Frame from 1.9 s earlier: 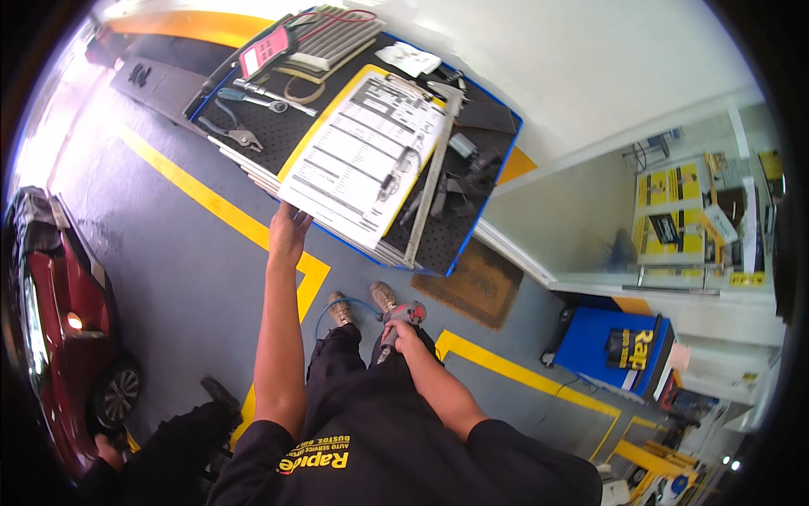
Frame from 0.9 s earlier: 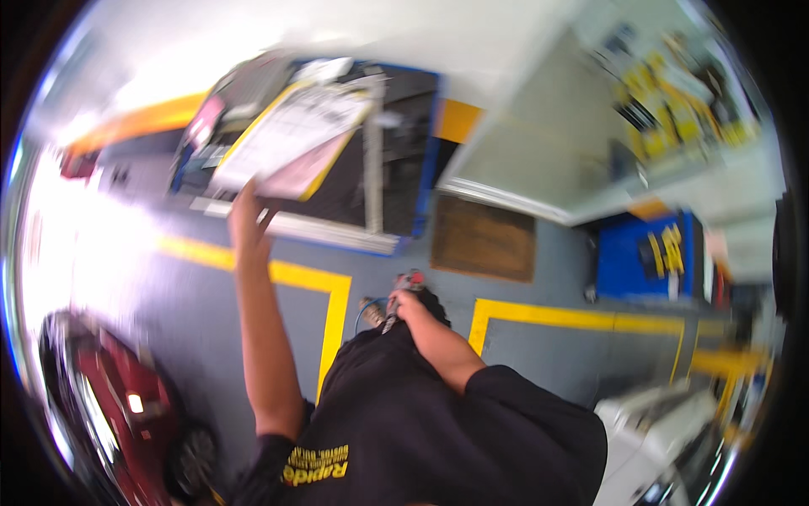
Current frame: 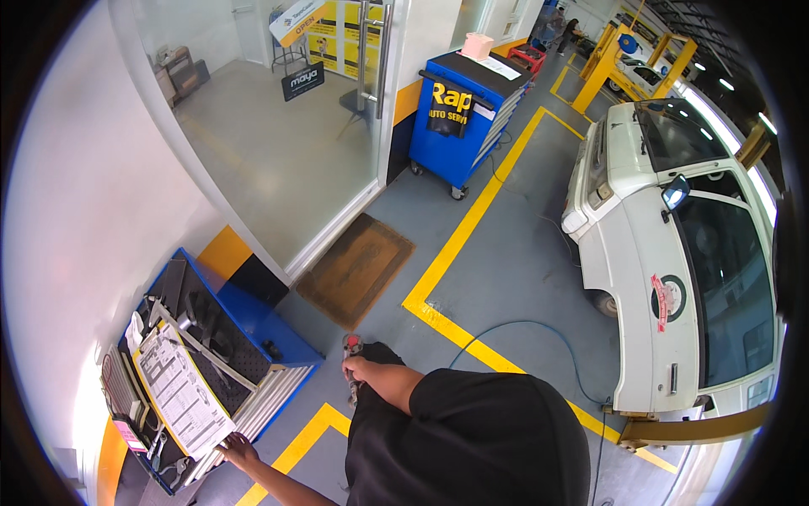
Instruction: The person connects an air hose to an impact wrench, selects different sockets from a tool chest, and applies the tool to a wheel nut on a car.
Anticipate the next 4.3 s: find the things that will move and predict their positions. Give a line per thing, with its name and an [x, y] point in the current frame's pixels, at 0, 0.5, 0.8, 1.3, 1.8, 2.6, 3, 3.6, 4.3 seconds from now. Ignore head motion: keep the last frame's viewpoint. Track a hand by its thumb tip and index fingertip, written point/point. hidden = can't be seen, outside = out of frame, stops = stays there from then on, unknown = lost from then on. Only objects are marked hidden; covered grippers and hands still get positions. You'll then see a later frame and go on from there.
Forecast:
grey and red impact wrench: [351, 347] [345, 357] [361, 356] [347, 356] [332, 355] [339, 353] [349, 352] [351, 347] [344, 345]
blue tool drawer with socket set: [245, 421] [227, 446] [253, 465] [272, 474] [270, 463] [253, 463] stops
blue air hose: [525, 321] [472, 372] [433, 403] [364, 449] hidden hidden hidden hidden hidden
left hand: [208, 449]/[217, 436] [234, 459]/[232, 457] [252, 483]/[266, 471] [293, 505]/[299, 494] outside/[310, 495] outside [204, 495]/[199, 491] [200, 486]/[195, 484] [196, 479]/[193, 482]
right hand: [334, 375]/[335, 373] [336, 382]/[338, 381] [351, 367]/[354, 367] [342, 372]/[344, 371] [323, 378]/[325, 387] [329, 375]/[332, 384] [349, 370]/[352, 369] [347, 363]/[349, 367] [339, 364]/[339, 371]

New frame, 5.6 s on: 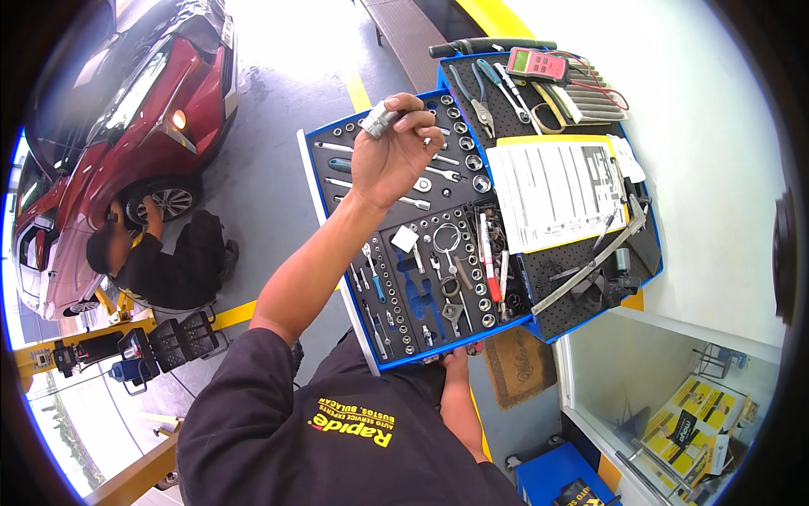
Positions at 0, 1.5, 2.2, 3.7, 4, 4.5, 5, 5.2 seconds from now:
grey and red impact wrench: [469, 349] [460, 369] [289, 360] [177, 391] [184, 381] [171, 373] [154, 372] [149, 373]
chrome socket: [378, 121] [361, 345] [231, 407] [142, 407] [140, 401] [139, 383] [130, 380] [129, 378]
blue air hose: hidden [331, 327] [278, 390] [161, 369] [165, 357] [157, 356] [145, 355] [141, 357]
left hand: [389, 102]/[387, 102] [354, 338]/[358, 342] [224, 401]/[234, 404] [138, 405]/[141, 403] [136, 399]/[139, 396] [135, 378]/[139, 379] [128, 377]/[130, 378] [126, 373]/[129, 375]
right hand: [454, 334]/[449, 329] [445, 361]/[446, 364] [292, 373]/[296, 370] [175, 374]/[171, 390] [185, 372]/[180, 384] [180, 389]/[171, 379] [161, 389]/[157, 377] [152, 386]/[152, 375]

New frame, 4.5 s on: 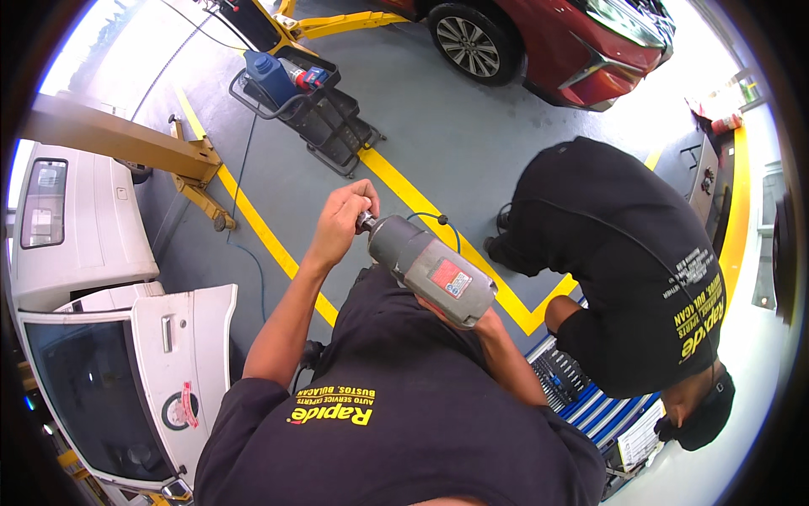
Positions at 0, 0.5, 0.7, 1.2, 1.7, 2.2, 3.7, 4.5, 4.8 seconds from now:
grey and red impact wrench: [431, 271] [358, 202] [340, 187] [340, 118] [441, 135] [409, 118] [298, 33] [321, 46] [361, 28]
chrome socket: [362, 220] [280, 146] [275, 134] [308, 91] [425, 120] [403, 104] hidden hidden hidden
blue air hose: [423, 214] [375, 163] [355, 151] [354, 94] [380, 120] [374, 106] hidden [340, 66] [385, 47]
left hand: [363, 201]/[370, 213] [278, 133]/[284, 143] [275, 121]/[280, 132] [299, 83]/[313, 95] [251, 108]/[265, 118] [238, 78]/[248, 87] [282, 23]/[293, 15] [316, 35]/[320, 37] [357, 16]/[360, 21]
right hand: [420, 306]/[422, 278] [343, 238]/[349, 209] [329, 215]/[337, 193] [335, 137]/[341, 115] [425, 149]/[428, 148] [389, 127]/[393, 126] [301, 48]/[318, 49] [314, 59]/[330, 63] [354, 42]/[367, 47]

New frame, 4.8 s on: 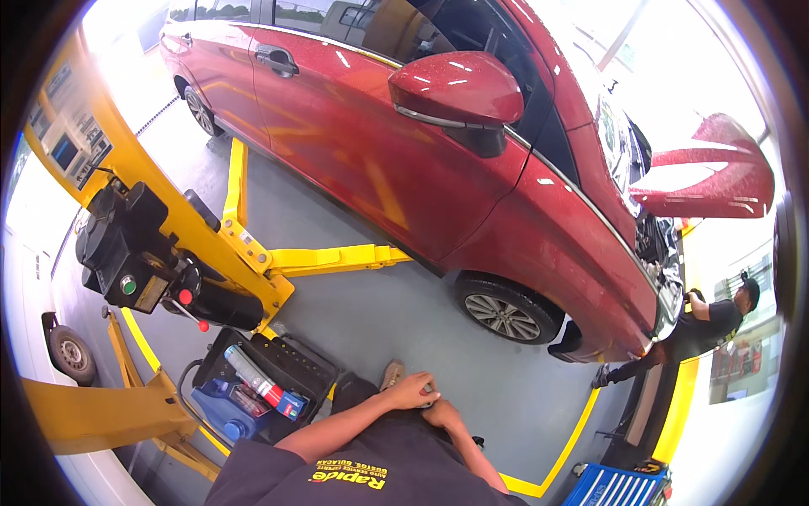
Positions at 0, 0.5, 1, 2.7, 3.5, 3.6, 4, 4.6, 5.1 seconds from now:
grey and red impact wrench: [429, 392] [415, 338] [391, 294] [399, 266] [400, 266] [400, 268] [400, 269] [400, 269] [401, 263]
blue air hose: [478, 441] [457, 365] [436, 295] [443, 284] stops
left hand: [437, 397]/[431, 388] [422, 326]/[415, 329] [399, 276]/[396, 287] [404, 249]/[403, 262] stops
right hand: [423, 414]/[430, 404] [414, 350]/[421, 347] [395, 305]/[402, 307] [405, 278]/[410, 285] stops

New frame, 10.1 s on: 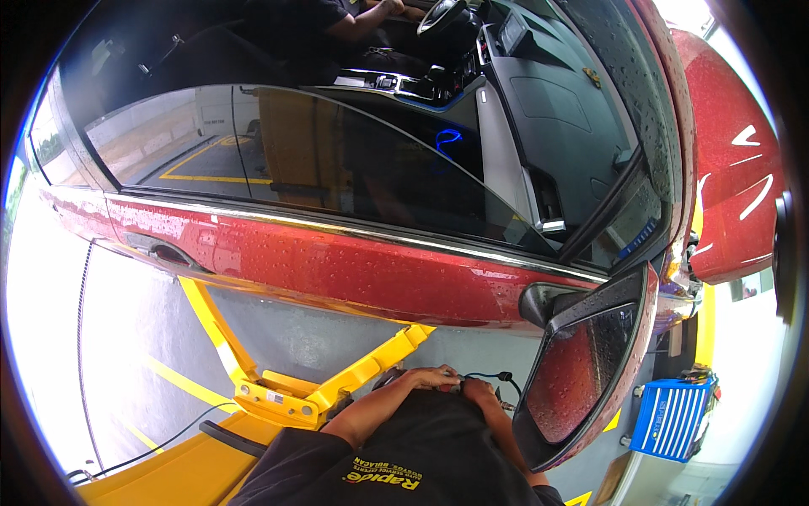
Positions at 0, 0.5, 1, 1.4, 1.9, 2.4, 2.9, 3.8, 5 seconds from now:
grey and red impact wrench: [458, 383] [458, 386] [457, 385] [458, 385] [459, 390] [458, 387] [460, 388] [493, 405] [505, 405]
blue air hose: [504, 376] [503, 376] [504, 375] [504, 376] [503, 379] [501, 377] [498, 378] [528, 391] [537, 385]
left hand: [460, 382]/[457, 376] [462, 383]/[459, 377] [462, 383]/[458, 378] [462, 384]/[457, 379] [463, 389]/[457, 382] [462, 387]/[457, 381] [465, 390]/[457, 381] [497, 407]/[490, 392] [510, 410]/[500, 398]
right hand: [463, 388]/[467, 387] [464, 389]/[468, 388] [464, 390]/[467, 388] [464, 390]/[468, 389] [464, 395]/[467, 393] [462, 394]/[466, 392] [464, 397]/[468, 395] [496, 414]/[498, 408] [510, 415]/[513, 408]

